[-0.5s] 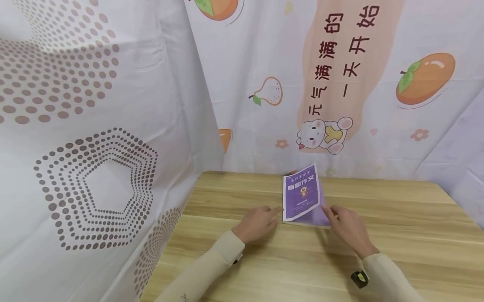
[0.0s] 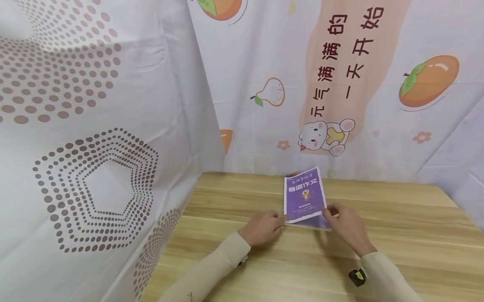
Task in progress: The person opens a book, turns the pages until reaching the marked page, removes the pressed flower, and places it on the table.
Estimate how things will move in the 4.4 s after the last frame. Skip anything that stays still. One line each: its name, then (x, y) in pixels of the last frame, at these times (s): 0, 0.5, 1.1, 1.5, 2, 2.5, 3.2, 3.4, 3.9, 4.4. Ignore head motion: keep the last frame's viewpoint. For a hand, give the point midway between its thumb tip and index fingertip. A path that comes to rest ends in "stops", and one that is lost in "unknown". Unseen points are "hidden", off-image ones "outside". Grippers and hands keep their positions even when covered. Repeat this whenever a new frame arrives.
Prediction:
purple paperback book: (306, 200) (306, 202) (305, 202) (305, 203) (304, 204) (290, 214) (272, 228) stops
left hand: (286, 224) (283, 227) (285, 226) (285, 225) (282, 225) (268, 238) (246, 255) (243, 257) (249, 250) (260, 254)
right hand: (325, 212) (330, 220) (330, 224) (330, 225) (326, 227) (314, 238) (294, 255) stops

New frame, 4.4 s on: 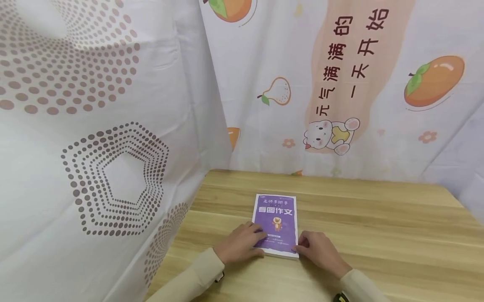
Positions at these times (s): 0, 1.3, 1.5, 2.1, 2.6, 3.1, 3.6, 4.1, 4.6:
purple paperback book: (275, 226) (264, 223) (263, 223) (262, 222) stops
left hand: (265, 248) (245, 232) (251, 238) (253, 240) (263, 247) (257, 230) (240, 212) (254, 236) (260, 249)
right hand: (296, 251) (288, 253) (288, 253) (289, 249) (289, 244) (287, 228) (286, 255) (289, 251) (289, 248)

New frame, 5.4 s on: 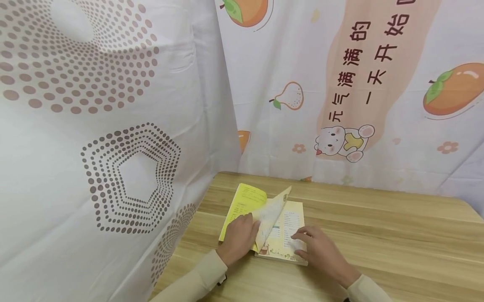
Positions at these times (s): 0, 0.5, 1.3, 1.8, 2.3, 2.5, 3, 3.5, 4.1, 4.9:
left hand: (255, 228) (252, 227) (269, 260) (264, 237) (255, 219) (254, 219) (256, 234) (272, 256) (260, 225) (254, 236)
right hand: (293, 249) (293, 262) (295, 257) (295, 240) (295, 257) (296, 258) (297, 260) (295, 255) (297, 247) (298, 264)

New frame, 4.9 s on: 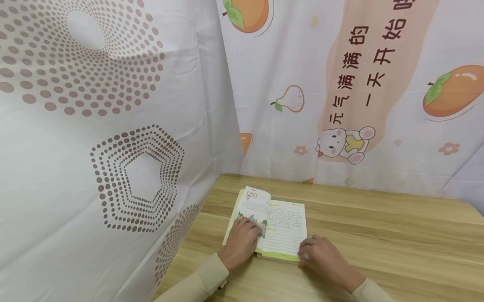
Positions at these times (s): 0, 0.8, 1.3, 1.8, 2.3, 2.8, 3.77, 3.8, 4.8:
left hand: (256, 237) (273, 252) (271, 248) (260, 221) (255, 231) (262, 241) (271, 248) (271, 247) (264, 235)
right hand: (299, 264) (299, 259) (297, 247) (300, 259) (301, 259) (300, 258) (299, 246) stops

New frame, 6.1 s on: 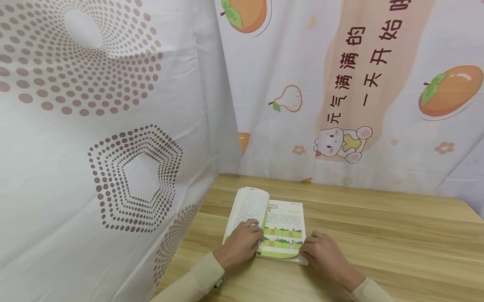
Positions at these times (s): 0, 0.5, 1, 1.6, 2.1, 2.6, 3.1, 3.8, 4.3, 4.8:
left hand: (260, 243) (270, 258) (265, 237) (258, 229) (255, 236) (259, 239) (265, 245) (258, 228) (256, 229) (257, 236)
right hand: (300, 258) (299, 257) (299, 240) (300, 264) (300, 262) (301, 261) (299, 258) (296, 251) (301, 265) (301, 260)

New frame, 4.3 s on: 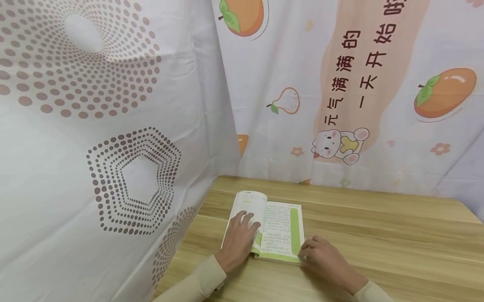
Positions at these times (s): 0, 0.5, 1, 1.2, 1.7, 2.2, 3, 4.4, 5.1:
left hand: (255, 230) (255, 238) (269, 252) (271, 255) (258, 227) (256, 233) (258, 241) (258, 230) (253, 232)
right hand: (300, 265) (300, 261) (299, 261) (296, 259) (296, 253) (300, 265) (302, 262) (300, 259) (301, 263)

